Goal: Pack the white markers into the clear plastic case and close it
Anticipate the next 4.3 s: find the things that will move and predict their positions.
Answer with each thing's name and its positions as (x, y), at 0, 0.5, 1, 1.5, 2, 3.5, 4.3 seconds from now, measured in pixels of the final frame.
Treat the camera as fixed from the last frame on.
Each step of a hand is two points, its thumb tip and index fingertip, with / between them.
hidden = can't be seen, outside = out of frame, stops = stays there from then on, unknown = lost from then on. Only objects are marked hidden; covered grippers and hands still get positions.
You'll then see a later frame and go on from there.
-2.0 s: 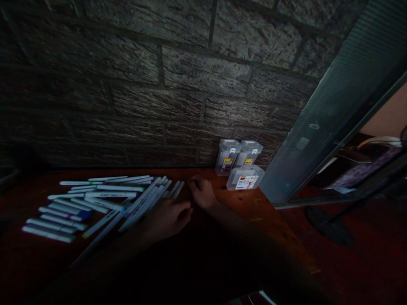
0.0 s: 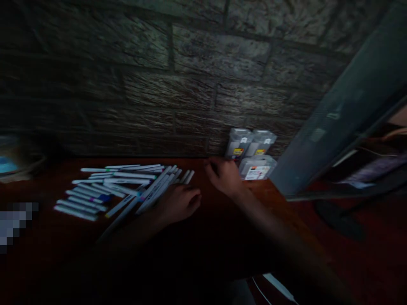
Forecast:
clear plastic case with handle: (258, 169) (258, 171) (192, 176) (195, 187) (197, 187) (200, 189) (211, 192)
left hand: (199, 197)/(199, 201) (201, 197)/(201, 201) (181, 166)/(182, 159) unknown
right hand: (210, 163)/(208, 168) (267, 168)/(269, 157) (205, 170)/(205, 158) (211, 166)/(209, 170) (219, 169)/(213, 175) (222, 165)/(218, 171) (228, 164)/(223, 168)

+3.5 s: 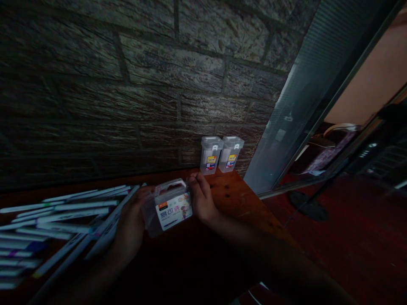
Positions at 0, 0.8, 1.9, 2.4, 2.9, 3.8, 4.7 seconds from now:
clear plastic case with handle: (169, 208) (182, 209) (179, 208) (178, 208) (179, 205) (173, 196) (171, 184)
left hand: (152, 189)/(156, 190) (164, 199)/(184, 198) (161, 197)/(182, 195) (159, 196)/(181, 194) (156, 193)/(180, 189) (133, 186)/(158, 177) (118, 185)/(139, 172)
right hand: (191, 177)/(188, 184) (198, 175)/(194, 180) (196, 176)/(191, 180) (196, 176)/(190, 180) (199, 176)/(191, 175) (206, 169)/(193, 173) (198, 170)/(198, 171)

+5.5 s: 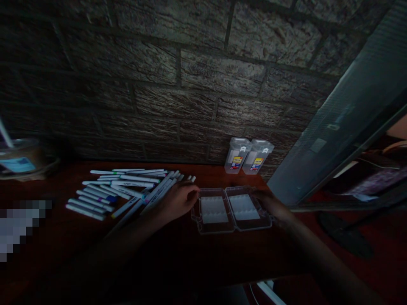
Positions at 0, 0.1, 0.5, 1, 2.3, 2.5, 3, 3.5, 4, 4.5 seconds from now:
left hand: (199, 194)/(204, 195) (198, 196)/(203, 197) (198, 198)/(201, 201) (200, 201)/(202, 202) (191, 124)/(200, 127) (194, 147)/(198, 150) (174, 188)/(178, 190) (174, 194)/(176, 196) (193, 223)/(197, 216) (191, 221)/(194, 218)
right hand: (248, 193)/(246, 197) (246, 192)/(244, 197) (243, 189)/(243, 184) (209, 187)/(207, 187) (209, 192)/(205, 190) (210, 192)/(205, 191) (212, 190)/(207, 190) (215, 188)/(212, 193) (213, 189)/(214, 197) (213, 191)/(213, 198)

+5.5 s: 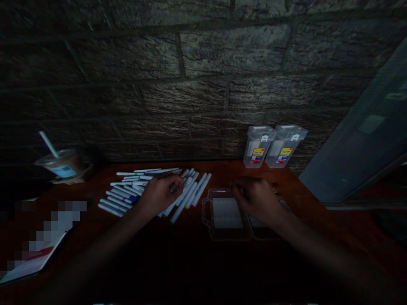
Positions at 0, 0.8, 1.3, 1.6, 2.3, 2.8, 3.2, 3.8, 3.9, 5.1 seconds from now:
white marker with red ends: (202, 190) (202, 190) (202, 190) (202, 190) (203, 190) (207, 189) (207, 183) (213, 182) (214, 182) (217, 185)
left hand: (180, 186)/(183, 185) (190, 196)/(190, 198) (196, 204)/(194, 203) (197, 205)/(194, 204) (200, 206)/(195, 207) (195, 201)/(191, 204) (192, 195)/(190, 198) (192, 193)/(193, 194) (192, 193)/(193, 193) (198, 198)/(201, 194)
right hand: (234, 185)/(236, 194) (232, 188)/(236, 198) (231, 188)/(236, 199) (232, 188)/(235, 198) (231, 189)/(233, 197) (231, 190)/(233, 198) (231, 189)/(233, 198) (231, 177)/(231, 169) (232, 177)/(231, 168) (231, 174)/(228, 169)

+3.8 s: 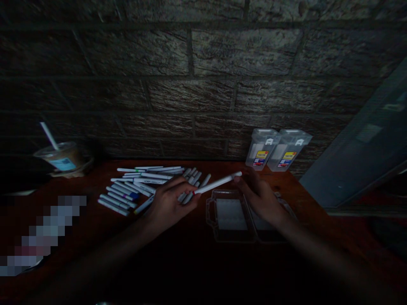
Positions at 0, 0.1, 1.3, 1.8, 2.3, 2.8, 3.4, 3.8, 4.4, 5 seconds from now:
white marker with red ends: (218, 183) (219, 183) (221, 186) (219, 186) (216, 196) (220, 186) (222, 185) (218, 191) stops
left hand: (195, 193)/(196, 193) (196, 193)/(197, 193) (201, 198)/(204, 194) (203, 198)/(204, 196) (198, 196)/(201, 195) (203, 199)/(208, 193) (199, 196)/(207, 190) (203, 199)/(208, 196) (195, 197)/(206, 190) (194, 198)/(207, 190)
right hand: (236, 178)/(235, 171) (236, 178)/(235, 170) (237, 176)/(232, 170) (237, 180)/(233, 167) (229, 204)/(224, 191) (236, 177)/(236, 171) (241, 173)/(237, 179) (238, 175)/(239, 185) (238, 175)/(238, 183) (238, 174)/(239, 182)

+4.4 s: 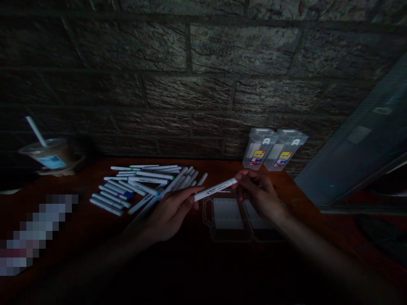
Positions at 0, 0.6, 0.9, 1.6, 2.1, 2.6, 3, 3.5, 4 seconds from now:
white marker with red ends: (216, 189) (216, 189) (217, 188) (218, 187) (216, 187) (203, 180) (201, 190) (203, 192) (201, 196)
left hand: (192, 196)/(203, 189) (191, 197)/(204, 189) (191, 198)/(204, 189) (197, 200)/(205, 193) (200, 199)/(205, 195) (191, 191)/(191, 191) (196, 204)/(200, 190) (192, 196)/(192, 188) (119, 176)/(125, 178)
right hand: (236, 174)/(235, 183) (236, 173)/(236, 181) (238, 173)/(238, 182) (237, 176)/(236, 177) (236, 177)/(233, 179) (233, 179)/(230, 169) (232, 179)/(231, 172) (233, 178)/(232, 173) (231, 180)/(228, 178)

